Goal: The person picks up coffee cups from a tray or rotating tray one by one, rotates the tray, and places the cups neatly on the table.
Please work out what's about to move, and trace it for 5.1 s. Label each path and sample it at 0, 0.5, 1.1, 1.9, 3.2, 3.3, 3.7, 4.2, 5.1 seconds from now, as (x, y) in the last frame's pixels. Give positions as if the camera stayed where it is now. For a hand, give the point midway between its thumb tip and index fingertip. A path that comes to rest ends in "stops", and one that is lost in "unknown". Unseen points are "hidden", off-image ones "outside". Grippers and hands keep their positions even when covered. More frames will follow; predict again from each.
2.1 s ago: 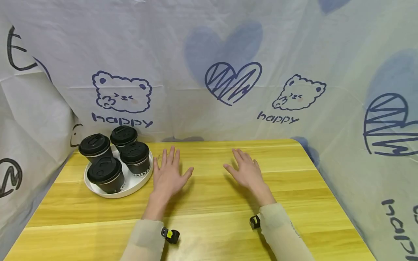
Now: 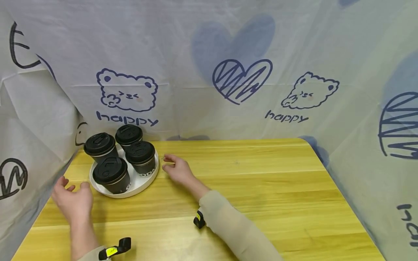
white round tray: (124, 173) (124, 173) (124, 173) (127, 173) (174, 166) (179, 164) (195, 162) (206, 160) (206, 160)
black lidded coffee cup: (142, 157) (142, 157) (142, 157) (144, 157) (194, 156) (199, 155) (214, 153) (225, 153) (224, 154)
black lidded coffee cup: (112, 175) (112, 175) (113, 175) (116, 175) (167, 165) (172, 164) (188, 160) (199, 158) (198, 159)
black lidded coffee cup: (101, 147) (101, 147) (101, 147) (104, 147) (159, 137) (165, 136) (183, 133) (194, 132) (194, 133)
black lidded coffee cup: (129, 137) (129, 137) (129, 137) (132, 136) (185, 134) (190, 133) (207, 131) (218, 131) (218, 131)
left hand: (77, 178) (91, 180) (99, 180) (101, 180) (149, 167) (154, 164) (170, 160) (181, 157) (181, 159)
right hand: (165, 158) (162, 160) (159, 161) (160, 163) (202, 163) (206, 162) (220, 162) (229, 162) (230, 162)

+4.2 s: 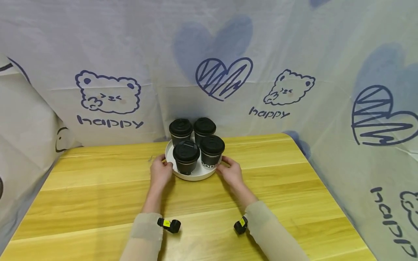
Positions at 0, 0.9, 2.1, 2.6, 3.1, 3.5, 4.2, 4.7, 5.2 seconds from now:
right hand: (217, 159) (218, 159) (215, 149) (210, 150) (210, 150) (210, 151) (210, 151) (211, 150) (212, 147)

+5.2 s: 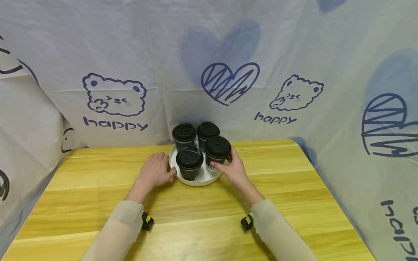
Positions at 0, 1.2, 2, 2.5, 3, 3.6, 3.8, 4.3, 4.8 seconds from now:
black lidded coffee cup: (217, 152) (225, 148) (233, 148) (236, 149) (240, 149) (245, 147) (247, 146) (254, 144) (265, 144)
right hand: (216, 152) (224, 147) (231, 147) (234, 148) (237, 148) (241, 146) (244, 146) (250, 143) (261, 143)

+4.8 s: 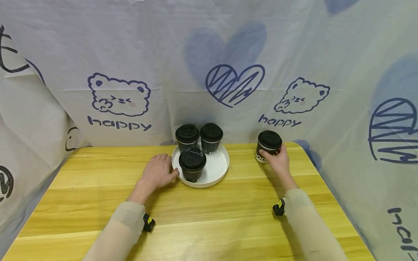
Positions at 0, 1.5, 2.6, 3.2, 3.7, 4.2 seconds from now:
black lidded coffee cup: (268, 146) (286, 148) stops
right hand: (264, 145) (282, 146) (288, 144) (287, 136) (276, 133) (261, 138)

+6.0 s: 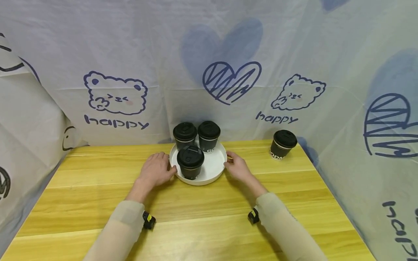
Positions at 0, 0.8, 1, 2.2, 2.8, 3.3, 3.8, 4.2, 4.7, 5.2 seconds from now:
black lidded coffee cup: (191, 162) (188, 161) (187, 160) (181, 155) (179, 156) (178, 153) (178, 150) (178, 148) (178, 146) (179, 145)
black lidded coffee cup: (185, 135) (187, 134) (188, 134) (193, 134) (193, 135) (196, 134) (199, 135) (202, 134) (205, 135) (206, 135)
black lidded coffee cup: (209, 136) (211, 137) (212, 138) (217, 142) (217, 144) (217, 147) (218, 149) (218, 152) (217, 154) (217, 155)

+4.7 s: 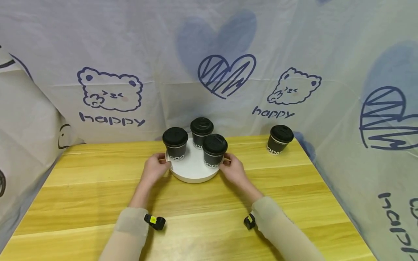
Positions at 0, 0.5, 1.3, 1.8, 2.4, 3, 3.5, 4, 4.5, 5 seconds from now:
black lidded coffee cup: (214, 150) (214, 151) (214, 152) (214, 152) (214, 152) (214, 151) (215, 148) (218, 146) (225, 143) (233, 141)
right hand: (220, 158) (219, 159) (217, 151) (213, 152) (212, 152) (212, 150) (213, 148) (216, 146) (222, 144) (230, 141)

